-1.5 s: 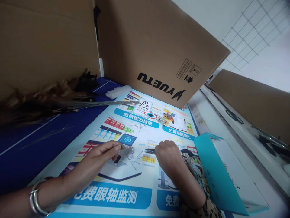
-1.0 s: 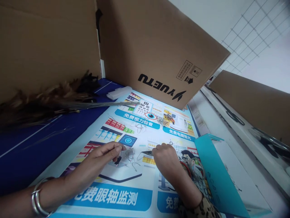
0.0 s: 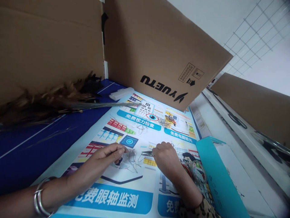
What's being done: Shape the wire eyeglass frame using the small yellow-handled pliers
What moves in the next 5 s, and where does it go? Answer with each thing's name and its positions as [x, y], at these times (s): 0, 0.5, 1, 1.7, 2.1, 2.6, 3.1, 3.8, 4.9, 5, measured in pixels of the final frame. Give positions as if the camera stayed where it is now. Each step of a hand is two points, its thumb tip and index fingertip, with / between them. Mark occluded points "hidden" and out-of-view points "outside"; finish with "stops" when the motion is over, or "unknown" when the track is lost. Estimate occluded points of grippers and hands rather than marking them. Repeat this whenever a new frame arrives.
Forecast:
small yellow-handled pliers: [151, 154] [151, 154] [147, 155] [147, 158] [144, 161] [146, 159] [150, 159] [149, 160] stops
thin silver wire eyeglass frame: [128, 157] [128, 158] [130, 164] [123, 170] [124, 170] [125, 167] [127, 163] stops
left hand: [125, 149]/[125, 156] [125, 150]/[125, 156] [129, 157]/[133, 160] [124, 158]/[126, 165] [126, 160]/[127, 168] [127, 155]/[129, 162] [127, 155]/[126, 161] [127, 153]/[124, 162] stops
right hand: [156, 153]/[156, 157] [157, 154]/[156, 158] [147, 155]/[145, 154] [141, 160]/[142, 164] [138, 165]/[141, 169] [140, 161]/[146, 167] [145, 159]/[146, 162] stops

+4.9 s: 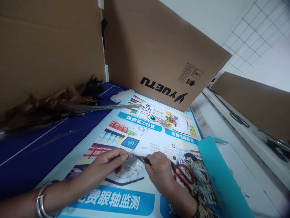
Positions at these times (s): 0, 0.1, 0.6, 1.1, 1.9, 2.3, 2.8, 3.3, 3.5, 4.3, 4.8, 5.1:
small yellow-handled pliers: [148, 162] [148, 162] [156, 158] [153, 154] [156, 157] stops
thin silver wire eyeglass frame: [129, 164] [129, 164] [129, 164] [127, 162] [127, 166] [129, 166] [128, 169] [127, 174] [127, 172] stops
left hand: [128, 155]/[124, 166] [128, 155]/[125, 165] [128, 155]/[125, 165] [128, 152]/[126, 161] [128, 152]/[122, 168] [129, 153]/[126, 165] [126, 156]/[128, 159] [125, 162]/[129, 163] [123, 162]/[127, 161] [127, 166]/[129, 167] [128, 165]/[123, 174] [127, 163]/[124, 171]
right hand: [147, 162]/[146, 162] [147, 161]/[146, 161] [156, 161]/[158, 161] [152, 157]/[154, 156] [136, 165]/[135, 174] [138, 165]/[136, 173] [139, 167]/[136, 174] [139, 165]/[137, 171] [139, 165]/[137, 172] [139, 165]/[138, 172] [137, 167]/[136, 173] [137, 170]/[137, 165]

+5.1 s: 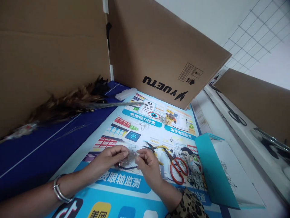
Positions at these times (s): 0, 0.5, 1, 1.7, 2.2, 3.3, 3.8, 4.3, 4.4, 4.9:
left hand: [129, 151]/[127, 158] [129, 152]/[127, 158] [129, 155]/[127, 160] [129, 154]/[126, 160] [129, 155]/[128, 160] [131, 164]/[132, 160] stops
right hand: [137, 158]/[138, 154] [132, 166]/[136, 155] [135, 161]/[137, 156] [138, 158]/[139, 156] [137, 158]/[139, 156] [135, 160]/[138, 158] stops

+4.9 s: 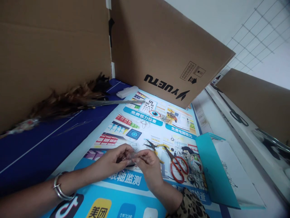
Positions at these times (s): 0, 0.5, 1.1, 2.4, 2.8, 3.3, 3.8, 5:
left hand: [130, 160]/[132, 156] [131, 155]/[130, 154] [131, 156]/[132, 155] [130, 154]/[130, 151] [129, 155]/[128, 155] [129, 156]/[130, 155] [129, 154]/[129, 154] [130, 153]/[129, 152]
right hand: [135, 159]/[137, 156] [135, 159]/[138, 156] [135, 159]/[136, 158] [137, 159]/[137, 156] [140, 158]/[137, 156] [138, 160]/[135, 161] [136, 159]/[135, 160] [139, 154]/[138, 156]

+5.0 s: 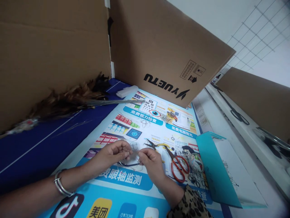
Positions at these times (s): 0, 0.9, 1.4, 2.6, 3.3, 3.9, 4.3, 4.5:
small yellow-handled pliers: [155, 147] [155, 147] [155, 145] [158, 147] [151, 155] [153, 151] [145, 150] [142, 153]
thin silver wire eyeglass frame: [131, 157] [130, 151] [130, 151] [130, 150] [130, 151] [131, 151] [130, 151] [131, 154]
left hand: [131, 152]/[129, 151] [127, 146]/[126, 146] [126, 146]/[126, 145] [126, 147]/[126, 147] [127, 148]/[126, 149] [127, 149]/[127, 150] [127, 150]/[128, 151] [128, 152]/[128, 153]
right hand: [140, 153]/[138, 155] [154, 149]/[154, 150] [158, 156]/[157, 143] [160, 149]/[161, 149] [150, 163]/[154, 155] [150, 159]/[155, 153] [145, 158]/[148, 149] [139, 159]/[141, 153]

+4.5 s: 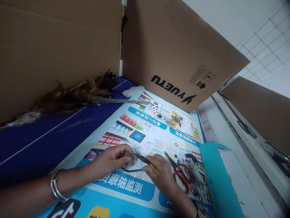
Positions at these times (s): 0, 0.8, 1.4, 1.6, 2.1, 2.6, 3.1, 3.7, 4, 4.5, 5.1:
small yellow-handled pliers: [149, 163] [148, 161] [144, 158] [143, 158] [149, 158] [145, 160] [146, 161] [147, 162] [147, 161] [145, 161] [144, 161]
thin silver wire eyeglass frame: [135, 160] [133, 160] [130, 156] [129, 156] [132, 154] [130, 156] [130, 157] [130, 160] [130, 158] [130, 155] [130, 155]
left hand: [131, 158]/[131, 159] [131, 155]/[128, 161] [128, 152]/[128, 156] [127, 152]/[128, 156] [131, 149]/[129, 155] [130, 146]/[127, 154] [130, 148]/[127, 156] [130, 153]/[129, 154] [129, 153]/[127, 153] [129, 149]/[125, 151] [129, 151]/[126, 150]
right hand: [142, 167]/[144, 160] [143, 164]/[143, 158] [139, 164]/[145, 155] [138, 164]/[145, 155] [144, 162]/[149, 155] [140, 165]/[145, 158] stops

